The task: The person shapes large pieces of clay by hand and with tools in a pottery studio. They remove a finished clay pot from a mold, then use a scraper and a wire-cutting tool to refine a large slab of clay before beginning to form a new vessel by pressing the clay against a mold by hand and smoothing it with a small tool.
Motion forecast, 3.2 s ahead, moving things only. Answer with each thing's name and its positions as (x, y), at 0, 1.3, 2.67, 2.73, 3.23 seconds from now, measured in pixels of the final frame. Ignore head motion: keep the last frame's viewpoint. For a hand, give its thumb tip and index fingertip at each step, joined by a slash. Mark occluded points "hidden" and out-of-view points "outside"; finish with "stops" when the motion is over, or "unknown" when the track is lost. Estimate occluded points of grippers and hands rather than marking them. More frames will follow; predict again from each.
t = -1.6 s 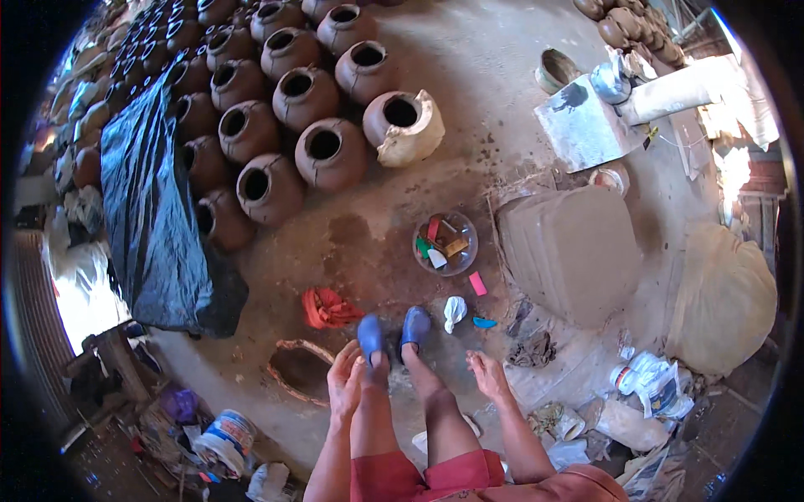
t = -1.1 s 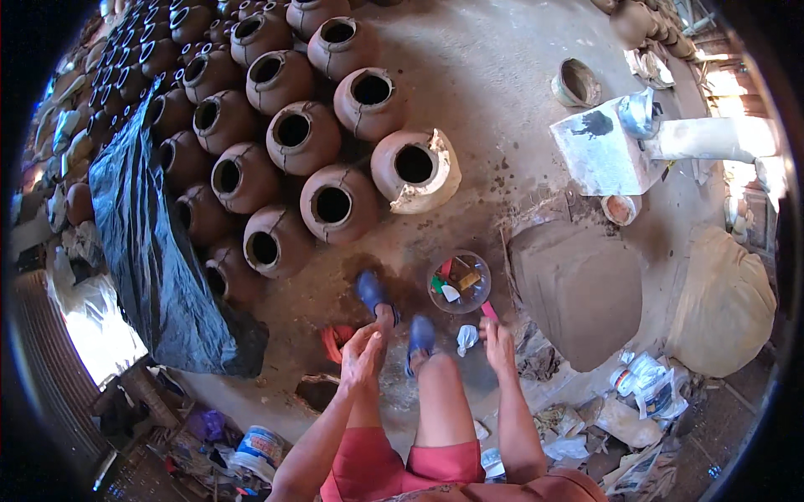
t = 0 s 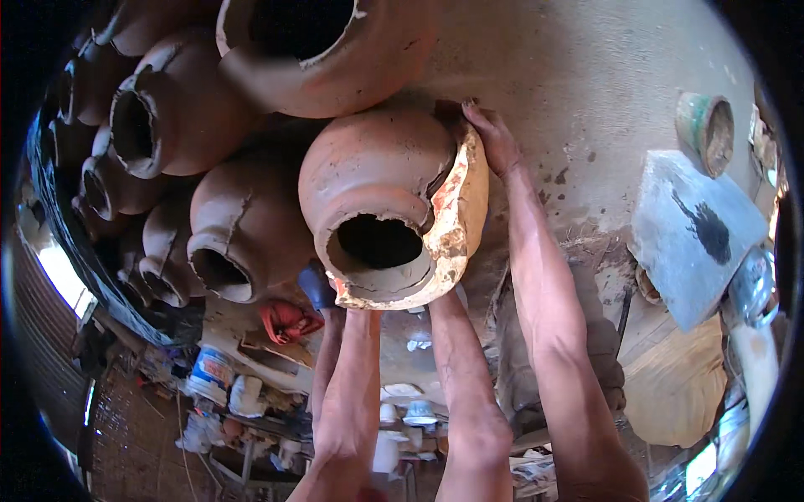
cream and orange plaster mold half: (450, 236) (458, 298) (308, 438) (315, 436) (345, 417)
left hand: (308, 265)/(327, 238) (296, 269)/(307, 246) (250, 390)/(261, 356) (251, 384)/(261, 349) (281, 379)/(294, 342)
right hand: (464, 105)/(452, 107) (490, 168)/(481, 146) (398, 447)/(409, 398) (403, 440)/(416, 390) (422, 426)/(437, 380)

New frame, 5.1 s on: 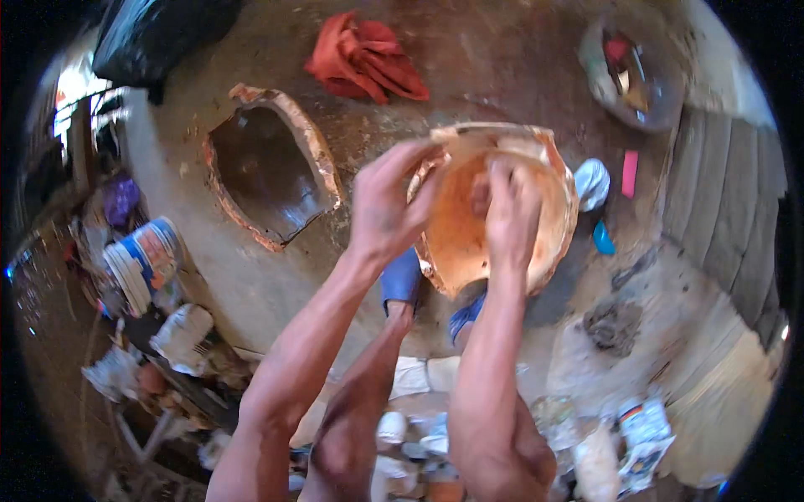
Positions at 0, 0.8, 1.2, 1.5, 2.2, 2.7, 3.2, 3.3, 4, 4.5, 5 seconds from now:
cream and orange plaster mold half: (484, 216) (498, 237) (490, 202) (505, 221) (497, 244) (515, 252) (514, 253) (509, 252) (505, 245) (516, 241) (508, 236)
red cloth pouch: (363, 59) (368, 102) (453, 319) (460, 290) (465, 252) (538, 229) (544, 264) (536, 278) (515, 265) (521, 220) (384, 135)
left hand: (443, 175)/(445, 145) (449, 233)/(433, 195) (432, 223)/(443, 196) (431, 221)/(444, 200) (421, 233)/(452, 211) (489, 270)/(464, 225) (486, 275)/(459, 230) (482, 273)/(458, 229) (467, 267)/(449, 220) (476, 260)/(458, 220) (467, 253)/(456, 211)
right hand: (492, 165)/(483, 169) (388, 110)/(382, 84) (467, 337)/(476, 335) (467, 305)/(474, 296) (469, 263)/(482, 260) (543, 237)/(552, 240) (542, 276)/(557, 274) (535, 294)/(550, 292) (517, 285)/(534, 280) (532, 226)/(558, 219) (347, 131)/(356, 95)

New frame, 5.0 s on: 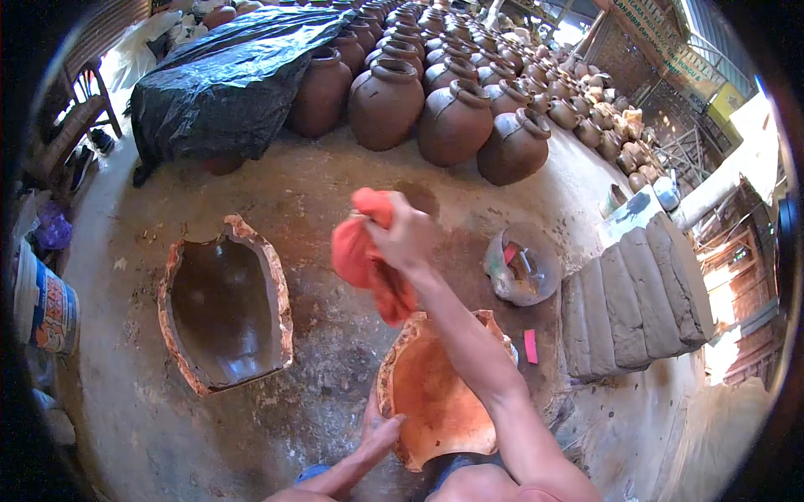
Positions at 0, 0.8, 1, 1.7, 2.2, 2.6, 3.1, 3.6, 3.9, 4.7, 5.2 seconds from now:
cream and orange plaster mold half: (442, 392) (417, 388) (422, 388) (414, 397) stops
red cloth pouch: (368, 252) (309, 232) stops
pink plastic scraper: (531, 346) (531, 346) (536, 361) (522, 258) (580, 232) (696, 240) (661, 221) (692, 310) (703, 330) (694, 262) (707, 322)
left hand: (406, 416)/(389, 378) (345, 418)/(331, 388) (344, 418)/(317, 394) outside (642, 377)/(607, 374) (671, 238)/(643, 235) (650, 226)/(634, 238) (662, 347)/(629, 359) (672, 357)/(639, 374) (681, 363)/(670, 366) (688, 366)/(690, 373)
right hand: (366, 218)/(381, 199) (539, 352)/(533, 325) (541, 355)/(537, 346) (521, 271)/(521, 272) (577, 239)/(576, 240) (694, 256)/(693, 254) (664, 237)/(657, 236) (691, 324)/(684, 315) (698, 332)/(692, 326) (695, 274)/(693, 275) (704, 327)/(700, 329)

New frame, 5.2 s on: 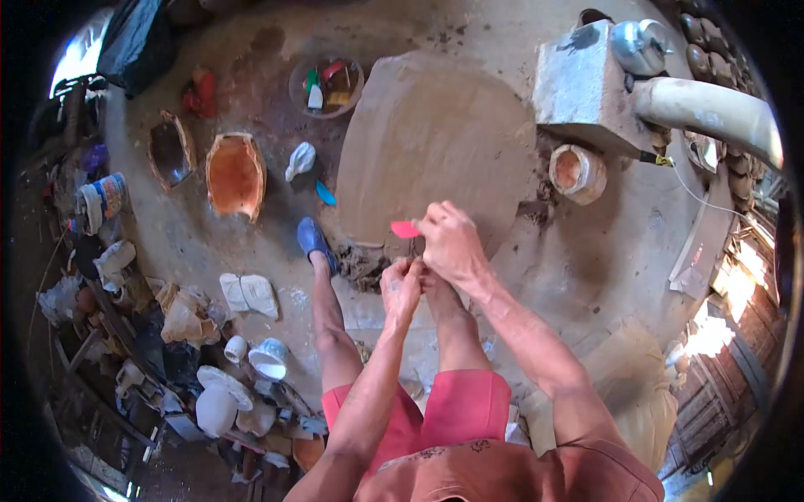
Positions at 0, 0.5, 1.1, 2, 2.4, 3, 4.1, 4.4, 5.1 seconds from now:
pink plastic scraper: (404, 228) (431, 236) (473, 214) (371, 197) (449, 191) (285, 193) (611, 233) (47, 184) (163, 222)
left hand: (419, 257)/(426, 269) (536, 352)/(540, 343) (385, 305)/(380, 308) (180, 370)/(182, 363) (153, 353)/(154, 340) (158, 352)/(159, 339) (236, 289)/(241, 280) (261, 319)/(264, 312) (234, 319)/(238, 315)
right hand: (424, 233)/(420, 229) (448, 244)/(443, 234) (497, 226)/(485, 213) (360, 215)/(372, 204) (430, 208)/(435, 208) (294, 207)/(298, 199) (614, 229)/(613, 234) (45, 188)/(48, 172) (168, 234)/(175, 219)

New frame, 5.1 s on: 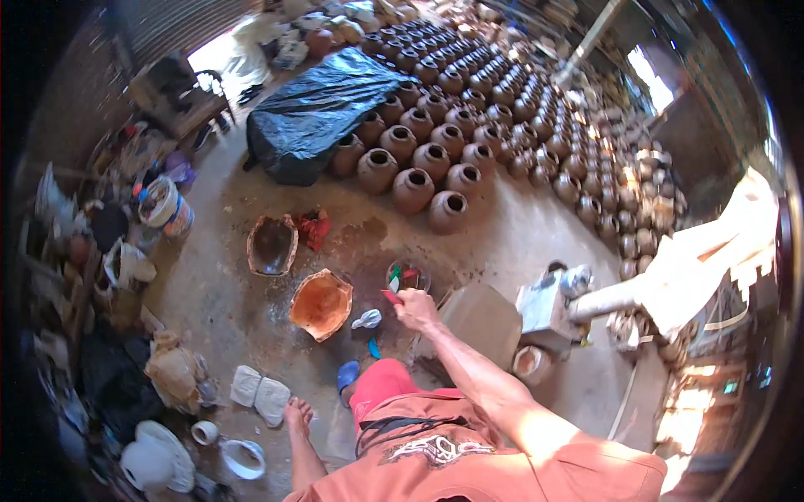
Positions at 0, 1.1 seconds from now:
left hand: (294, 397)/(294, 397) (321, 416)/(304, 405)
right hand: (397, 304)/(399, 301) (486, 366)/(485, 377)

